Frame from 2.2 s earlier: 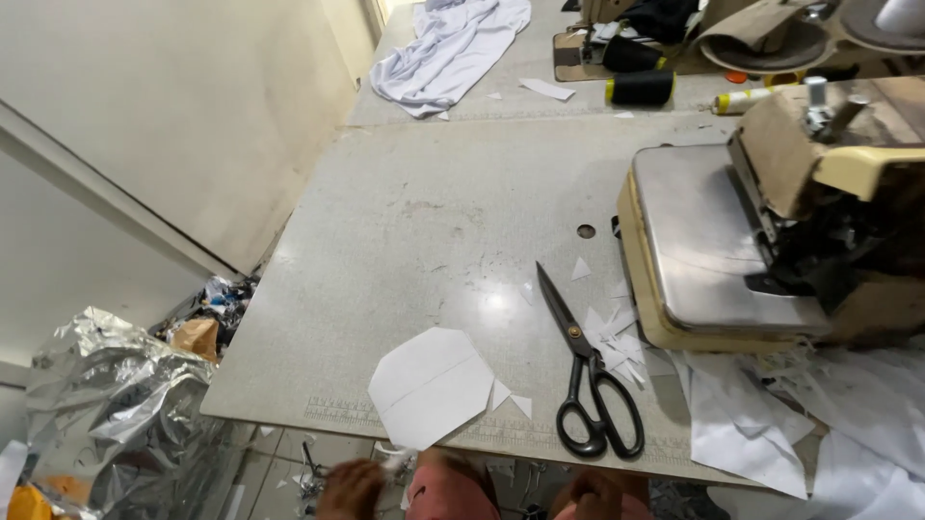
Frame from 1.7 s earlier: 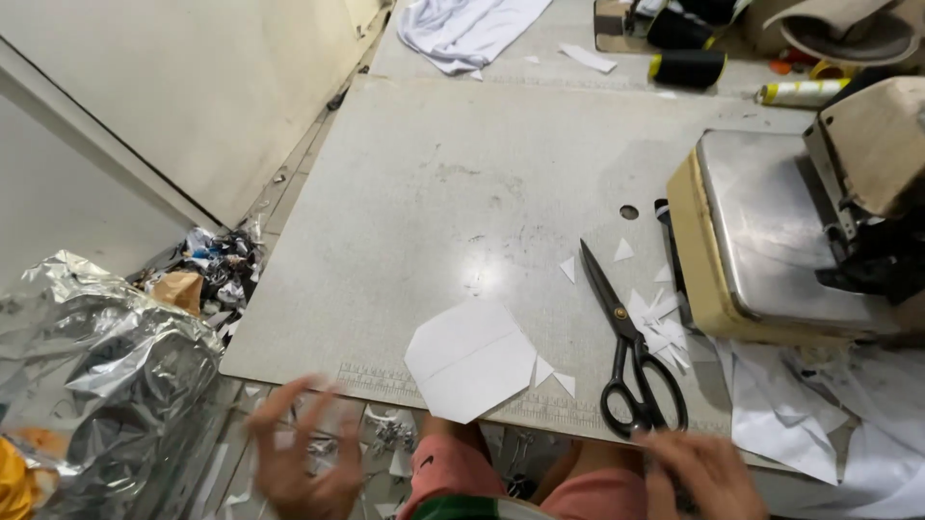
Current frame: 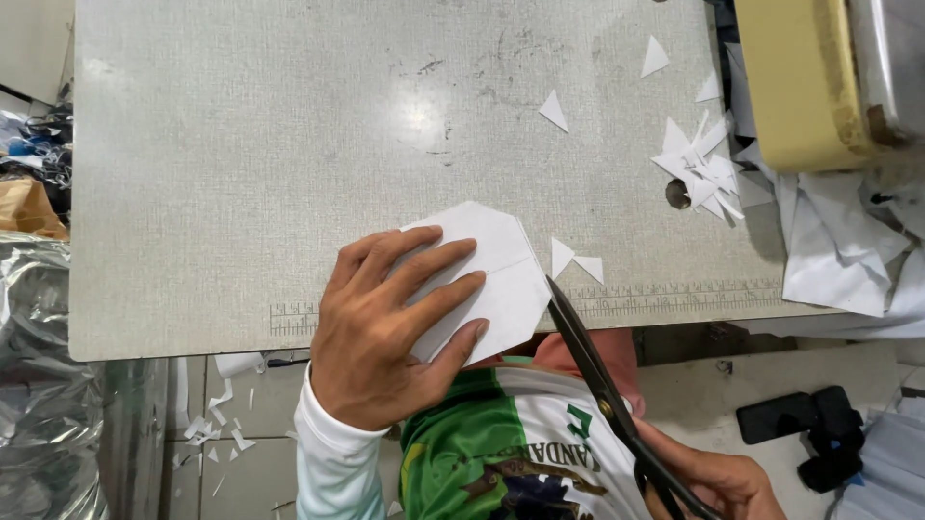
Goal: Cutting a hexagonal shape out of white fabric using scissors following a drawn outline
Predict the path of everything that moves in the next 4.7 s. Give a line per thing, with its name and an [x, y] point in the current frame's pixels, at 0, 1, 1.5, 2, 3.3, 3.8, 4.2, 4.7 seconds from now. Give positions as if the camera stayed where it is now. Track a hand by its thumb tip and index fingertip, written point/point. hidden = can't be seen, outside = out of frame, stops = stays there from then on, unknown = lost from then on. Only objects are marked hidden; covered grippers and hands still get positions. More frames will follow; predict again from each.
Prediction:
right hand: [665, 491]/[628, 413] [623, 496]/[635, 415] [629, 503]/[634, 412] [646, 511]/[640, 407] [643, 508]/[638, 407] [656, 516]/[638, 426] [622, 494]/[633, 409] [624, 508]/[636, 404]

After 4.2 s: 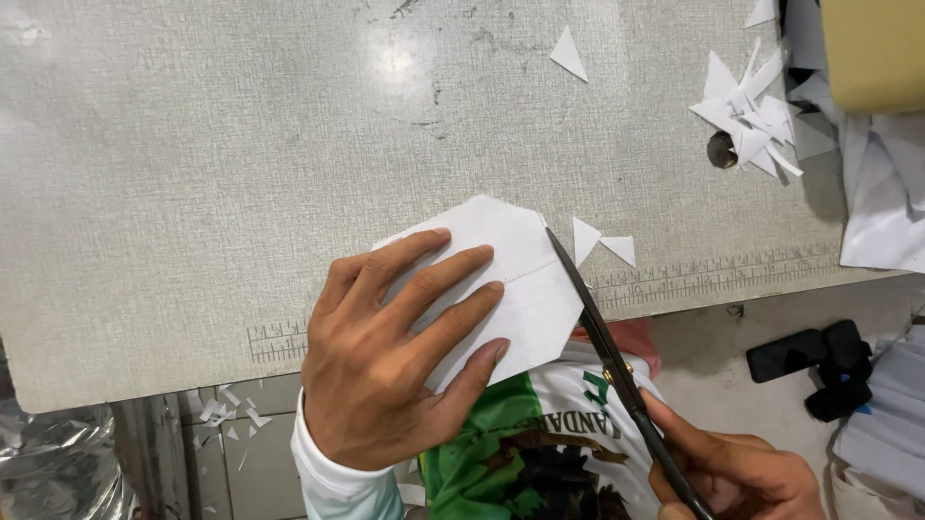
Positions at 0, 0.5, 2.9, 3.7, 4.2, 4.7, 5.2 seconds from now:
black tailor scissors: [626, 389] [627, 385] hidden [645, 394] stops
white polygonal fabric piece: [488, 286] [485, 289] [535, 227] [538, 220] [537, 219] stops
left hand: [507, 331]/[496, 295] [504, 334]/[489, 298] [524, 318]/[493, 241] [527, 313]/[494, 235] [525, 313]/[493, 235] [528, 310]/[496, 231] [526, 308]/[493, 227]

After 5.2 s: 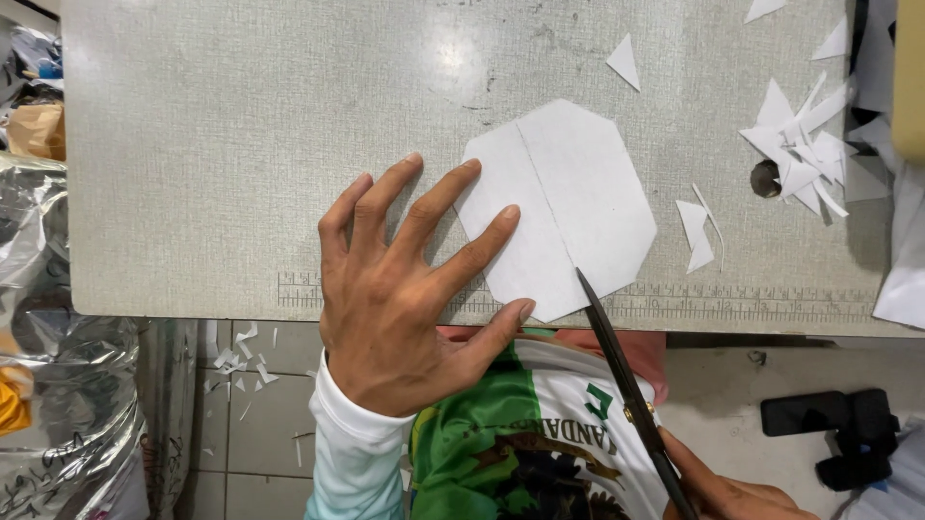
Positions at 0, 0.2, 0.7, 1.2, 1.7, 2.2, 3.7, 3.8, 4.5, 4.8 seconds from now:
black tailor scissors: [642, 416] [645, 422] [633, 422] [616, 409] [619, 404] [610, 386] [592, 354] [592, 353] [587, 348] [585, 333]
right hand: [672, 519]/[658, 419] outside/[663, 424] [673, 514]/[650, 418] [682, 508]/[648, 430] [665, 506]/[643, 418] [617, 503]/[636, 400] [598, 474]/[615, 371] [600, 471]/[613, 367] [593, 456]/[605, 359] [590, 436]/[600, 339]

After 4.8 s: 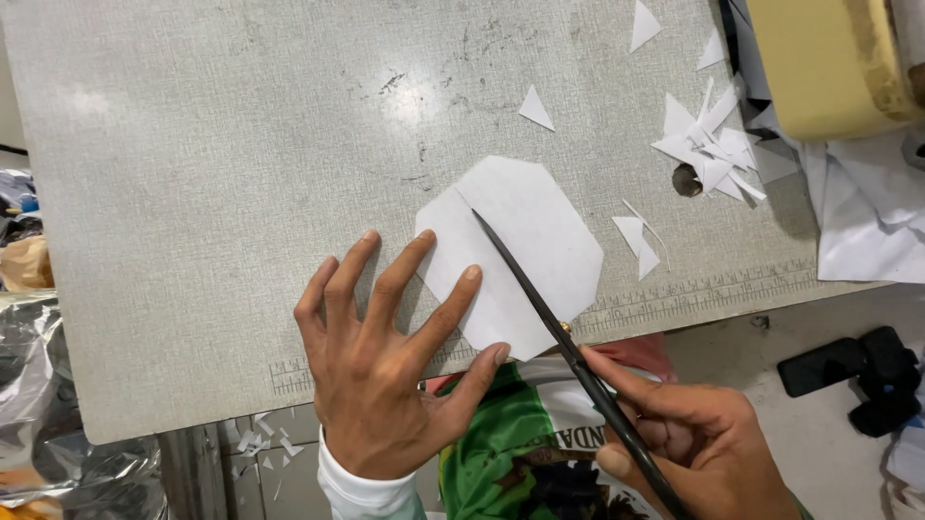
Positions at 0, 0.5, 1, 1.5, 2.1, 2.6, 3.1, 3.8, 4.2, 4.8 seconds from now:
black tailor scissors: [569, 350] [567, 346] [561, 331] [555, 312] [719, 241] [696, 175] stops
white polygonal fabric piece: [512, 257] [511, 256] [510, 254] [518, 250] [561, 232] [561, 232] [589, 294] [562, 376] [585, 318] [582, 295]
narrow white fabric piece: hidden hidden hidden hidden [513, 336] [465, 331] [428, 353] [557, 405] [597, 347] [589, 330]
left hand: [506, 342]/[478, 277] [505, 339]/[476, 275] [505, 339]/[477, 277] [512, 342]/[486, 280] [543, 374]/[514, 292] [484, 346]/[431, 293] [452, 355]/[389, 267] [575, 375]/[562, 372] [541, 340]/[589, 325] [547, 357]/[533, 339]
right hand: [596, 447]/[588, 350] [592, 445]/[586, 346] [584, 431]/[573, 332] [585, 402]/[566, 307] [745, 353]/[755, 268] [668, 289]/[688, 216] [654, 367]/[646, 350] [671, 384]/[604, 360] [657, 327]/[644, 303] [675, 338]/[760, 269]

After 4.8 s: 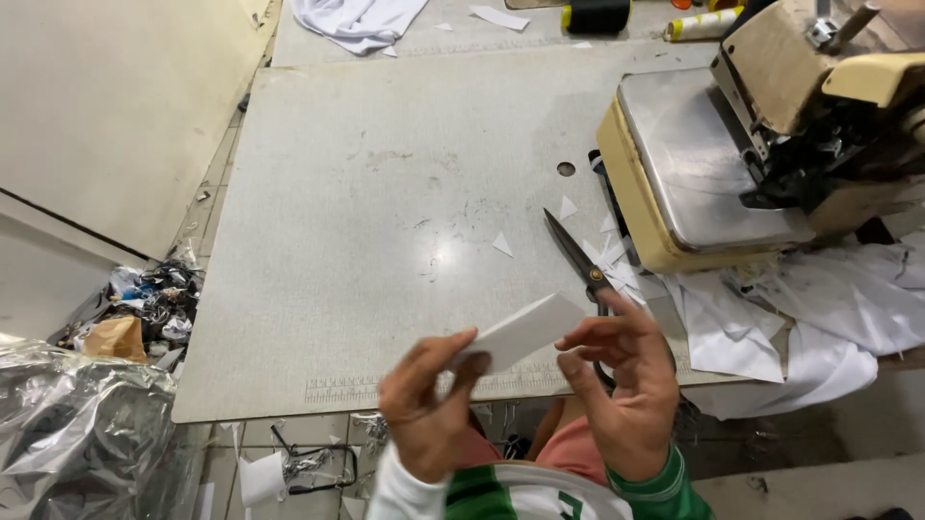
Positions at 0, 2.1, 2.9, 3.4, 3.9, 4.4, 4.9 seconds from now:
black tailor scissors: [600, 286] [600, 286] [612, 297] [634, 295] [634, 363] [755, 466] [723, 441]
bunch of white fabric scraps: [619, 267] [619, 267] [619, 267] [619, 267] [619, 267] [636, 290] [557, 309]
left hand: [486, 365]/[473, 337] [458, 336]/[437, 324] [534, 390]/[525, 355] [530, 395]/[527, 374] [566, 362]/[544, 267] [660, 316]/[658, 251] [564, 338]/[581, 313]
right hand: [561, 360]/[601, 318] outside [646, 348]/[658, 326] [625, 361]/[637, 327] [673, 438]/[655, 370] outside/[784, 484] [797, 511]/[754, 462]

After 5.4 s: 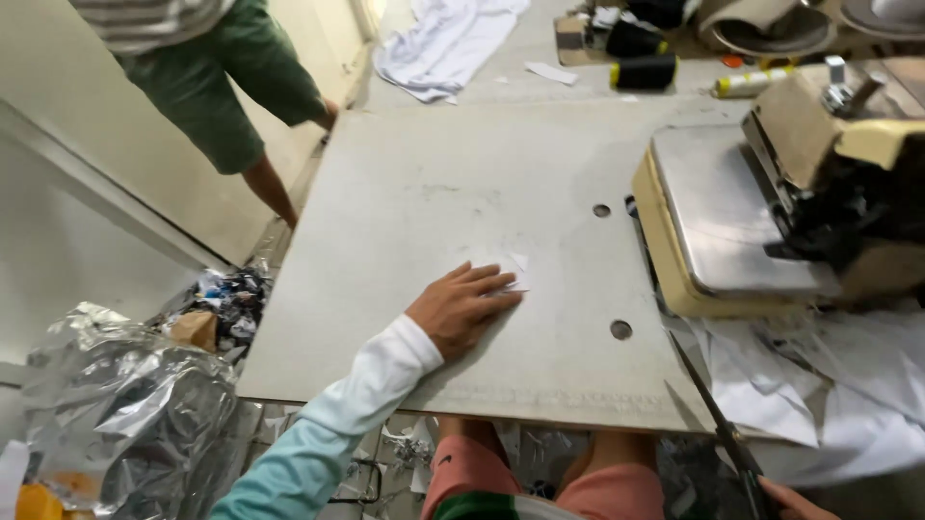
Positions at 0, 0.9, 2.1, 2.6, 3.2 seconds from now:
black tailor scissors: [733, 445] [703, 322] [693, 318] stops
left hand: [502, 315]/[528, 298] [344, 283]/[321, 309] [397, 310]/[381, 324] stops
right hand: [763, 501]/[746, 465] [719, 385]/[722, 359] [572, 365]/[574, 362] stops

